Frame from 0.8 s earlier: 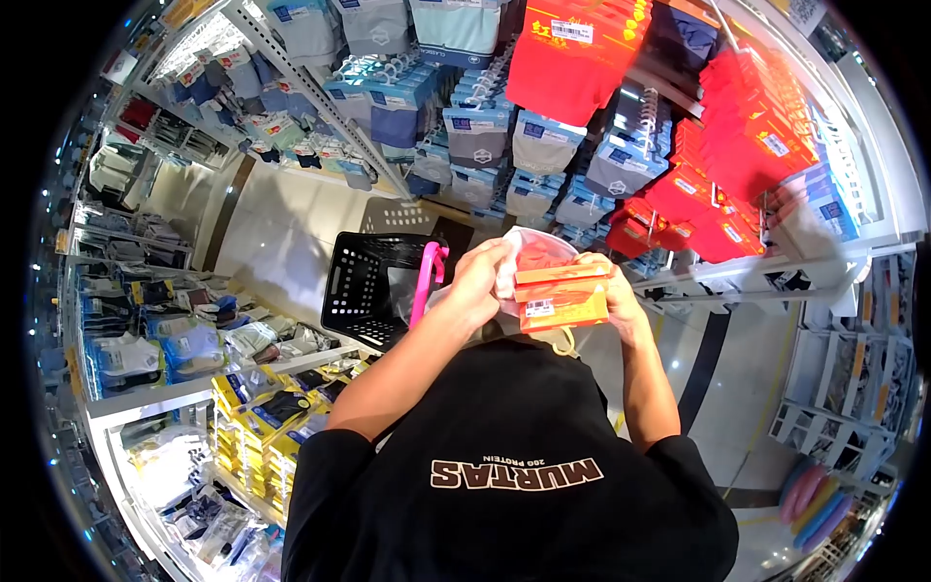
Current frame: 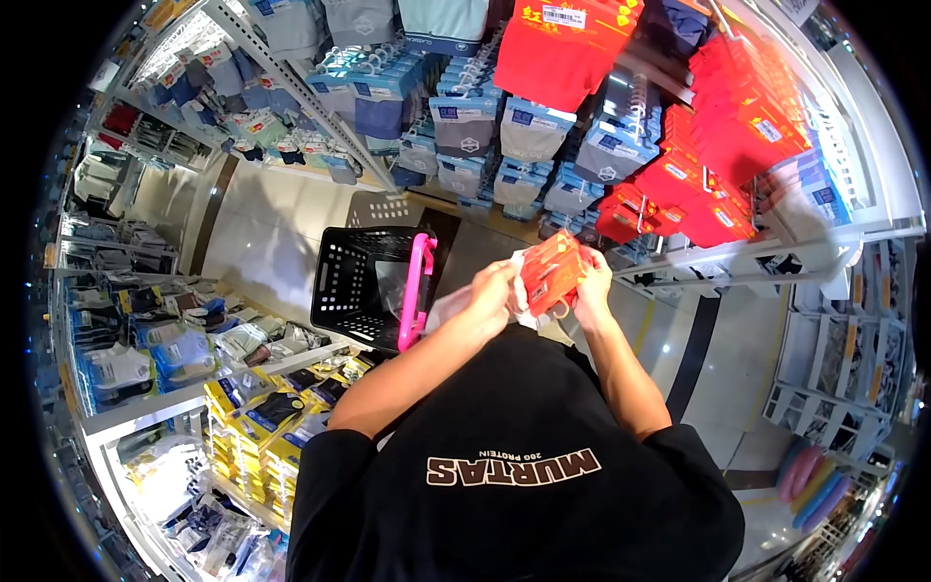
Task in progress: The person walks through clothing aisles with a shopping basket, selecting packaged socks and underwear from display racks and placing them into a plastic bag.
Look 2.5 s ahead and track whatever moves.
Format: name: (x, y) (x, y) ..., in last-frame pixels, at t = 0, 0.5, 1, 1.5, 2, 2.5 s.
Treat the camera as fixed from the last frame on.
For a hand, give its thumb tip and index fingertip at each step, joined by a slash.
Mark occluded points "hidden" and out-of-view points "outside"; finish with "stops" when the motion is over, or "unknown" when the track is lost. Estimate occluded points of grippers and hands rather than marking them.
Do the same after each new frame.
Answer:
bunch of red sock packs with orange labels: (553, 272) (547, 284) (538, 286) (553, 272) (544, 263) (545, 265)
translucent white plastic bag: (483, 298) (478, 298) (485, 294) (508, 284) (534, 262) (534, 256)
left hand: (515, 265)/(520, 265) (520, 264)/(523, 265) (531, 263)/(531, 267) (529, 251)/(530, 254) (509, 215)/(512, 218) (509, 199)/(508, 206)
right hand: (573, 254)/(575, 245) (546, 305)/(570, 248) (529, 299)/(526, 276) (524, 291)/(522, 267) (559, 294)/(569, 243) (592, 307)/(575, 260)

